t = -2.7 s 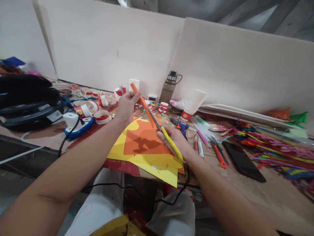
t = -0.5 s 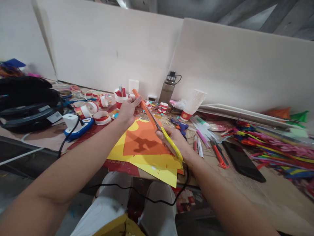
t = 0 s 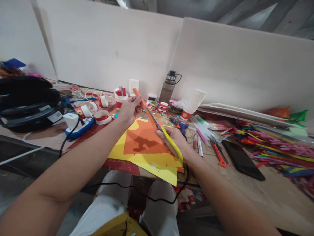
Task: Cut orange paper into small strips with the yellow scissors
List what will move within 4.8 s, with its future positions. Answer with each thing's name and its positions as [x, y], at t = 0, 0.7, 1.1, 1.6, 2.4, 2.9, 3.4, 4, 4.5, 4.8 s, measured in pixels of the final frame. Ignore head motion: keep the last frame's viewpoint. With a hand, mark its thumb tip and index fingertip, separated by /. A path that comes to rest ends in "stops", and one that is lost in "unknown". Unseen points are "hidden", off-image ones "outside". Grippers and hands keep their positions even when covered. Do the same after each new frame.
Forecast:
orange paper strip: [144, 106] [144, 107] [143, 106] [143, 104] [147, 108] [147, 108] [147, 109] [148, 110] [148, 113] [150, 114]
left hand: [143, 95]/[141, 101] [142, 94]/[138, 100] [142, 94]/[136, 98] [142, 92]/[136, 97] [146, 96]/[141, 102] [147, 96]/[141, 102] [146, 94]/[140, 101] [147, 97]/[142, 102] [143, 93]/[140, 99] [146, 96]/[142, 102]

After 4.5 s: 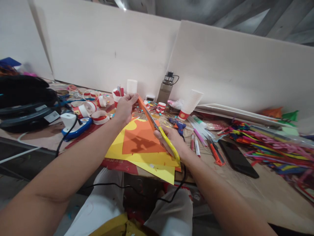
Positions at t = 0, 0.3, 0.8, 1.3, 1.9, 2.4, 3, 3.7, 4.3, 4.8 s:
orange paper strip: [146, 113] [147, 114] [148, 115] [148, 115] [148, 115] [149, 115] [150, 115] [151, 117] [152, 118] [152, 119]
left hand: [141, 93]/[138, 99] [143, 96]/[140, 102] [143, 95]/[140, 101] [145, 96]/[142, 103] [144, 95]/[141, 102] [146, 98]/[143, 104] [146, 97]/[144, 103] [149, 100]/[143, 105] [149, 102]/[147, 107] [150, 105]/[148, 110]

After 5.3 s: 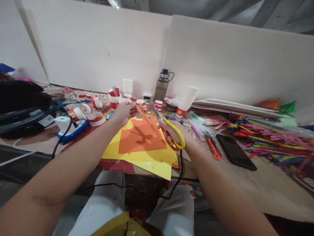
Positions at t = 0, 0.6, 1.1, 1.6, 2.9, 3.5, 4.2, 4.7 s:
yellow-handled scissors: [163, 120] [153, 137] stops
orange paper strip: [143, 116] [135, 114] [134, 115] [133, 122] [139, 110] [146, 109] [144, 117] [144, 117]
orange paper strip: [156, 128] [156, 128] [156, 128] [150, 115] [161, 85] [159, 84] [158, 93] [155, 91]
left hand: [137, 103]/[137, 105] [133, 98]/[130, 101] [135, 98]/[133, 101] [138, 104]/[138, 105] [141, 105]/[145, 103] [148, 103]/[153, 103] [145, 106]/[147, 105] [144, 102]/[147, 102]
right hand: [158, 121]/[159, 129] [155, 143]/[154, 140] [152, 123]/[155, 122] [153, 122]/[152, 124] [153, 108]/[152, 111] [152, 110]/[151, 113] [148, 113]/[147, 116] [146, 114]/[146, 118]

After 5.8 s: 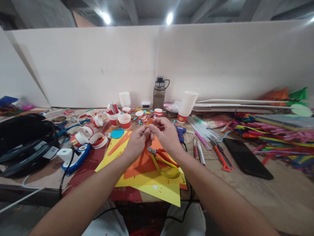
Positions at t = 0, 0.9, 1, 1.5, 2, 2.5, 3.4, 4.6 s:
orange paper strip: [145, 144] [146, 139] [146, 139] [146, 138] [146, 138] [146, 138] [144, 138] [129, 138]
orange paper strip: [146, 144] [147, 138] [147, 138] [146, 137] [147, 137] [147, 136] [145, 137] [130, 137]
left hand: [151, 128]/[152, 135] [153, 131]/[152, 136] [153, 130]/[151, 135] [152, 129]/[151, 135] [153, 130]/[153, 135] [153, 131]/[152, 136] [152, 129]/[150, 132] [136, 123]/[137, 125]
right hand: [151, 124]/[152, 124] [157, 120]/[159, 125] [156, 120]/[159, 125] [156, 120]/[158, 124] [157, 121]/[160, 116] [158, 121]/[159, 118] [156, 122]/[158, 120] [160, 156]/[158, 147]

